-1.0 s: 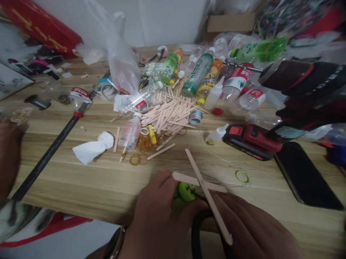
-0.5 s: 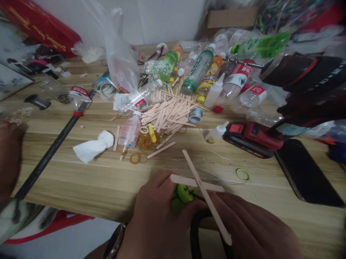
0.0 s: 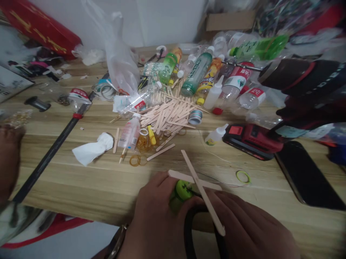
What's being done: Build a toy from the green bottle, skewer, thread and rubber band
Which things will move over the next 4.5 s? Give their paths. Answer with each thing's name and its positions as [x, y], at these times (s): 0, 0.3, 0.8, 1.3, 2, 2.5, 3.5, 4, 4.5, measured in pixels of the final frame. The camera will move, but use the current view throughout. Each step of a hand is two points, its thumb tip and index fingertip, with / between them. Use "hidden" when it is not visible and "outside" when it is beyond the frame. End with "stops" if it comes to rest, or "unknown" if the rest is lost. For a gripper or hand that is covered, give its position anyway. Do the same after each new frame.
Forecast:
black scissors: [201, 219] [197, 215] [200, 219] [201, 219] [199, 215] [198, 210] [199, 218] [200, 220] [201, 219]
left hand: [187, 192]/[187, 194] [187, 186]/[189, 187] [189, 189]/[187, 184] [190, 190]/[185, 190] [191, 189]/[186, 188] [188, 188]/[186, 187] [189, 190]/[185, 189] [188, 192]/[188, 190] [191, 192]/[188, 190]

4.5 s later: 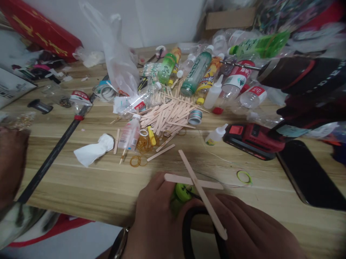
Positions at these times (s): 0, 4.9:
green bottle toy with skewer and stick propeller: [181, 196] [174, 176]
black scissors: [200, 220] [274, 203]
right hand: [220, 214]/[197, 196] [198, 190]/[201, 215]

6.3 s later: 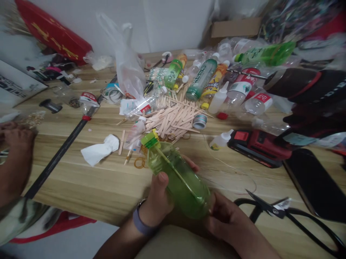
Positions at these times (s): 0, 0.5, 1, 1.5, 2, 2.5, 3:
green bottle toy with skewer and stick propeller: [178, 180] [179, 178] [180, 176] [181, 177] [190, 172] [188, 176] [182, 171]
green ring with thread: hidden hidden hidden [184, 154] [204, 164] [228, 177] [239, 179]
left hand: [160, 172]/[184, 164] [162, 169]/[185, 162] [162, 166]/[184, 157] [163, 166]/[181, 150] [188, 177]/[209, 189] [182, 176]/[193, 184] [177, 172]/[191, 180]
right hand: [206, 219]/[205, 219] [210, 215]/[202, 220] [210, 197]/[201, 220] [208, 198]/[199, 227] [213, 197]/[213, 203] [242, 168]/[243, 188] [255, 168]/[259, 195]

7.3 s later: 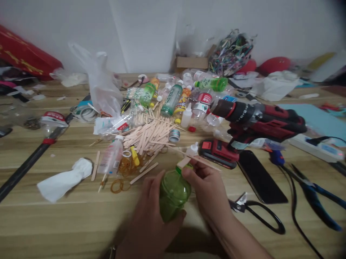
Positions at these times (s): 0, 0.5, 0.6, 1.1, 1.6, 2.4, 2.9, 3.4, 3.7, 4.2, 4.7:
green bottle toy with skewer and stick propeller: [174, 193] [170, 205] [170, 206] [170, 204] [167, 207] [169, 189] [172, 189] [175, 194] [172, 195] [169, 193] [168, 199]
left hand: [177, 208]/[166, 171] [180, 221]/[184, 197] [185, 224]/[182, 187] [163, 175]/[186, 207] [167, 192]/[180, 189] [171, 199]/[166, 176] [168, 187]/[174, 183] [144, 226]/[140, 244] [173, 169]/[172, 162] [178, 163]/[179, 159] [175, 161]/[178, 167]
right hand: [175, 173]/[182, 172] [188, 164]/[174, 161] [185, 166]/[174, 163] [195, 159]/[178, 158] [191, 157]/[176, 158] [185, 155]/[178, 154] [178, 152]/[177, 155] [184, 159]/[179, 158] [179, 169]/[176, 159] [177, 169]/[169, 157] [180, 165]/[174, 163]

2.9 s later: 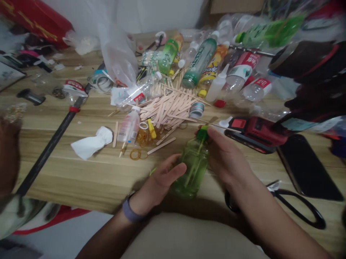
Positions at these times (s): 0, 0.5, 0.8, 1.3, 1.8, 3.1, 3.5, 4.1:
green bottle toy with skewer and stick propeller: [192, 165] [197, 171] [193, 171] [190, 168] [188, 174] [180, 181] [187, 189] [190, 154]
black scissors: [276, 194] [276, 194] [276, 194] [276, 194] [276, 194] [302, 189] [256, 162] [285, 151]
left hand: [188, 163]/[192, 160] [160, 192]/[157, 205] [195, 146]/[193, 138] [203, 139]/[202, 135] [199, 136]/[200, 144] [178, 128]/[186, 138] [196, 138]/[198, 147] [200, 154]/[199, 152]
right hand: [205, 127]/[201, 131] [212, 135]/[204, 134] [204, 145]/[200, 135] [201, 146]/[192, 132] [204, 142]/[196, 140] [283, 196]/[272, 194] [244, 171]/[242, 179] [280, 169]/[260, 166]

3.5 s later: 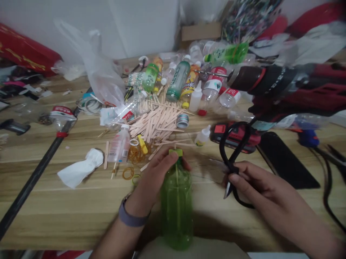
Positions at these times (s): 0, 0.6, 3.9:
green bottle toy with skewer and stick propeller: [177, 201] [178, 165] [199, 193]
black scissors: [234, 164] [248, 154] hidden
left hand: [179, 149]/[184, 157] [186, 164]/[186, 162] [195, 196]/[201, 195]
right hand: [227, 174]/[228, 181] [248, 169]/[237, 167] unknown

